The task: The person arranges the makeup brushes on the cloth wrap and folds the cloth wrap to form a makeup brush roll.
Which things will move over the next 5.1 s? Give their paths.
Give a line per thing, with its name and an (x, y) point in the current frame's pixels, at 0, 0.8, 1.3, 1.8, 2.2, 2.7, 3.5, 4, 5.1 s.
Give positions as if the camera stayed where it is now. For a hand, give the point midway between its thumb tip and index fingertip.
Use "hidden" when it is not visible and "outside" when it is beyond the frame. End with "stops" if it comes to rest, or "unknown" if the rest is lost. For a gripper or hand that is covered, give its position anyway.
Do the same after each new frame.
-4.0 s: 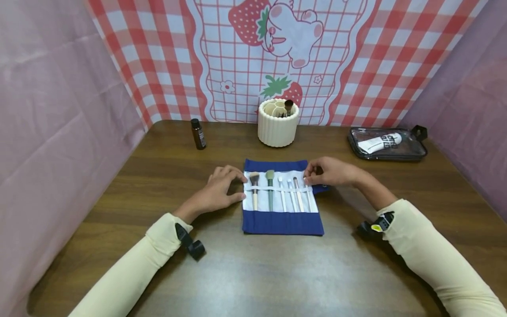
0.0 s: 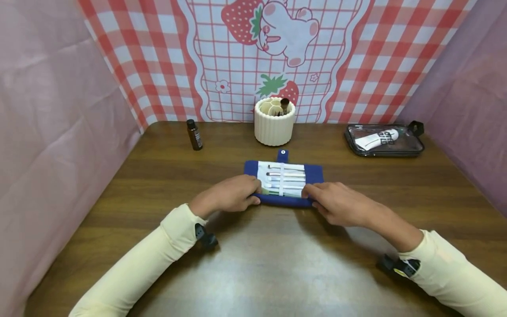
left hand: (258, 200) (259, 191) (258, 193) (260, 180) (258, 186) (259, 190) (256, 186) (258, 187) (259, 193)
right hand: (307, 202) (312, 198) (311, 200) (312, 189) (314, 187) (314, 192) (313, 189) (311, 188) (306, 191)

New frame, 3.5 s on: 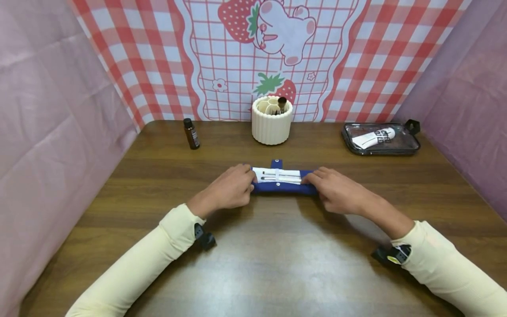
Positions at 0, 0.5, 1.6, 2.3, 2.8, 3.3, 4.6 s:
blue cloth makeup brush roll: (281, 181) (281, 188) (281, 187) (281, 187) (281, 188) (281, 191) (280, 193)
right hand: (310, 187) (308, 187) (303, 190) (302, 188) (291, 184) (278, 176) (277, 187)

